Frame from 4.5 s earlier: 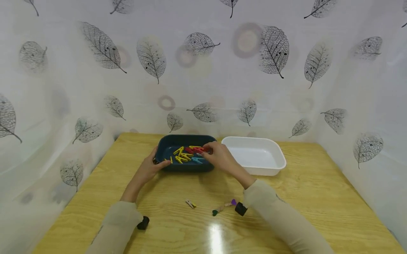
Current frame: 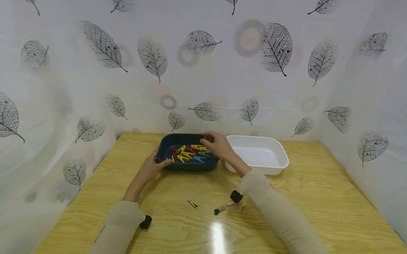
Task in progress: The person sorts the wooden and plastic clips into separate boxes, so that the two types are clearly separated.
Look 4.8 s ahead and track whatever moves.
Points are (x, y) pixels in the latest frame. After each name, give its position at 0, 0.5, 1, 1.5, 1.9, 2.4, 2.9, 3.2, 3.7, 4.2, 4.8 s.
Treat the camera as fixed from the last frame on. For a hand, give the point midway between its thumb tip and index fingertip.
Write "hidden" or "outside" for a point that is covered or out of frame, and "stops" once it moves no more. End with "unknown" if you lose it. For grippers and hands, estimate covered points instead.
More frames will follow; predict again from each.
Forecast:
right hand: (201, 138) (213, 139) (230, 140) (244, 142) (256, 144) (274, 146) (287, 148) (288, 152) (285, 156) stops

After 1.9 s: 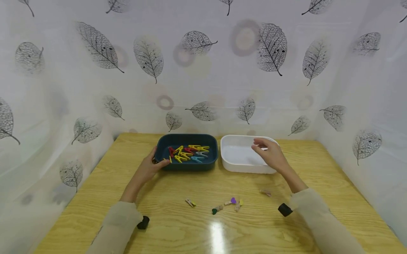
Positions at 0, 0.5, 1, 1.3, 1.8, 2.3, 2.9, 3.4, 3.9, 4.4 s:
right hand: (253, 143) (270, 145) (284, 147) (284, 151) (281, 155) stops

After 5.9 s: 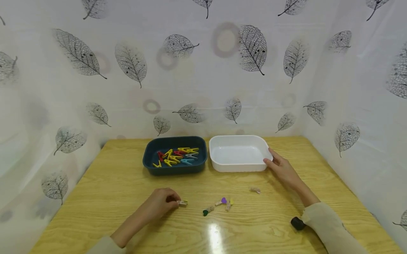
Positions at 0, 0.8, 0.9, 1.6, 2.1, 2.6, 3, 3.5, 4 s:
wooden clip with yellow decoration: (182, 202) (193, 179) (195, 177) (209, 162) (220, 155) (228, 148) (232, 147) (233, 148) (227, 159)
left hand: (180, 205) (191, 181) (194, 178) (206, 164) (217, 156) (225, 149) (230, 148) stops

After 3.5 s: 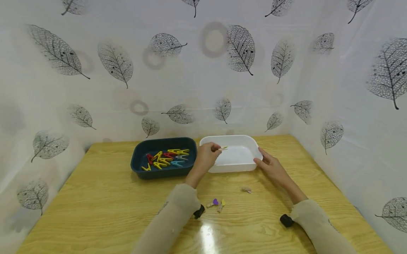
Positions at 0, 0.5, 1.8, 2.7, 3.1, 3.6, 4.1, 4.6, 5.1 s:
wooden clip with yellow decoration: (223, 149) (218, 160) stops
left hand: (221, 150) (220, 152) (217, 160) (209, 174) (205, 188) (199, 199) (199, 209) (199, 216) (200, 217)

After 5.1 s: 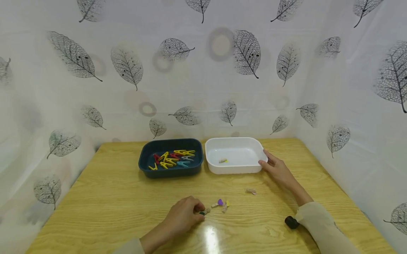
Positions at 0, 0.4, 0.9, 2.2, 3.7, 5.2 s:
wooden clip with green heart: (205, 212) (204, 212) (203, 212) (208, 184) (221, 154) (218, 146)
left hand: (205, 216) (204, 216) (202, 216) (207, 186) (221, 157) (217, 145)

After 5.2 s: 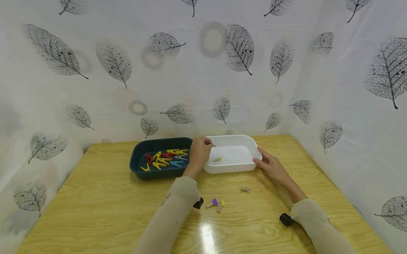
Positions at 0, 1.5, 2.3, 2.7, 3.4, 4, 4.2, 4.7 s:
wooden clip with green heart: (211, 145) (216, 162) stops
left hand: (211, 143) (213, 149) (213, 166) (214, 175) (211, 194) (209, 201) (210, 204) (211, 207)

